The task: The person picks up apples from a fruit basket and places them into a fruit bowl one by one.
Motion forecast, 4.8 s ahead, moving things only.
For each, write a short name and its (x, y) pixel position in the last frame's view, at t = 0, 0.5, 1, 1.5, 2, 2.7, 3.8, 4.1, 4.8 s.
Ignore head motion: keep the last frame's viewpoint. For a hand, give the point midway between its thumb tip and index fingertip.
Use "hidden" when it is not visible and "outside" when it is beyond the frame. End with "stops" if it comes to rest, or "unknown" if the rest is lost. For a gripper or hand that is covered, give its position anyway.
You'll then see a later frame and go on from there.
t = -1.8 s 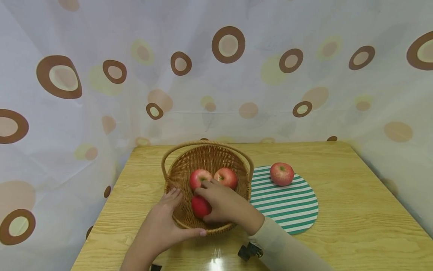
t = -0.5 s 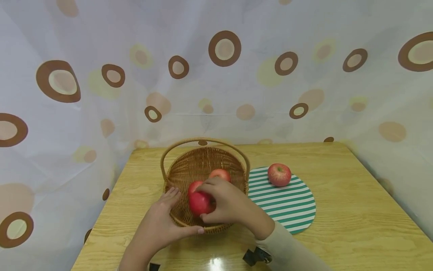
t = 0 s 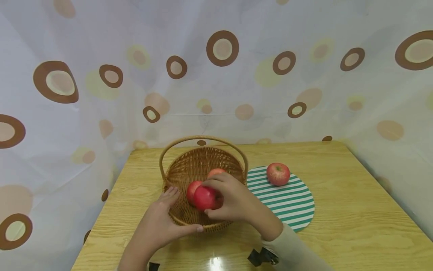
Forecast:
deep red apple: (206, 197) (211, 196) (213, 196) (219, 194) (229, 192) (239, 190) (256, 186) (259, 185) (261, 184)
right hand: (210, 197) (214, 195) (217, 196) (223, 195) (232, 192) (242, 189) (257, 186) (260, 184) (260, 183)

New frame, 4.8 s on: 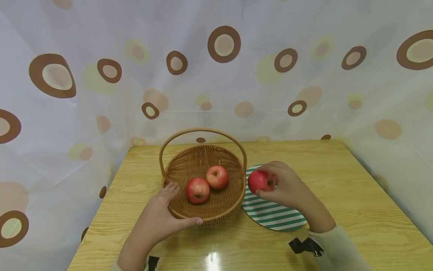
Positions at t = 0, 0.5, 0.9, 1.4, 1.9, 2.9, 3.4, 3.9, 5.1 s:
deep red apple: (260, 182) (259, 181) (257, 181) (256, 180) (255, 179) (254, 176) stops
right hand: (260, 181) (258, 181) (256, 180) (255, 177) (254, 177) (250, 173) (248, 173) (250, 173) (248, 177)

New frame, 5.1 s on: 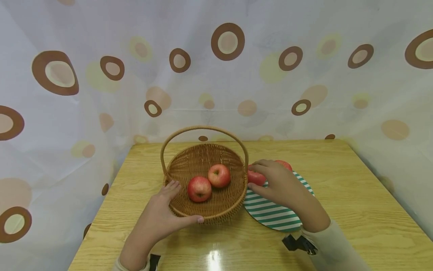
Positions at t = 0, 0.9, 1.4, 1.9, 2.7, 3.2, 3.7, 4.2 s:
right hand: (250, 176) (232, 184) (225, 185) (222, 181) (216, 179) (215, 175) stops

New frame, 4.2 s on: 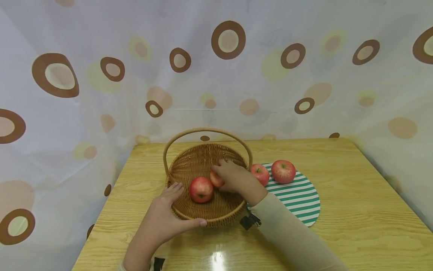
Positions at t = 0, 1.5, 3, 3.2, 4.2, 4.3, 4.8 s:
red and yellow apple: (221, 178) (221, 179) (219, 176) (216, 177) (223, 179) (224, 179) (235, 176)
right hand: (220, 176) (220, 178) (219, 175) (217, 176) (224, 179) (225, 179) (235, 177)

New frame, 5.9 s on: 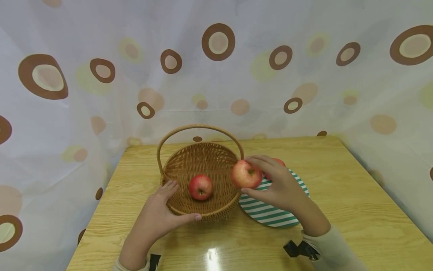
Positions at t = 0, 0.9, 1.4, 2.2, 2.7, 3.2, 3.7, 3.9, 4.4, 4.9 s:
red and yellow apple: (247, 175) (270, 182) (280, 187) stops
right hand: (247, 175) (269, 180) (276, 184) (280, 185) (279, 184) (278, 184) (275, 182) (273, 181) (264, 183) (251, 184)

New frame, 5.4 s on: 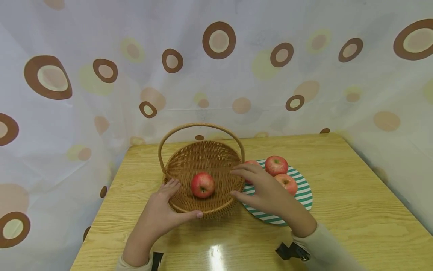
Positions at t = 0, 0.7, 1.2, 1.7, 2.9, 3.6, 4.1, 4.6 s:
right hand: (234, 181) (216, 181) (210, 181) (204, 181) stops

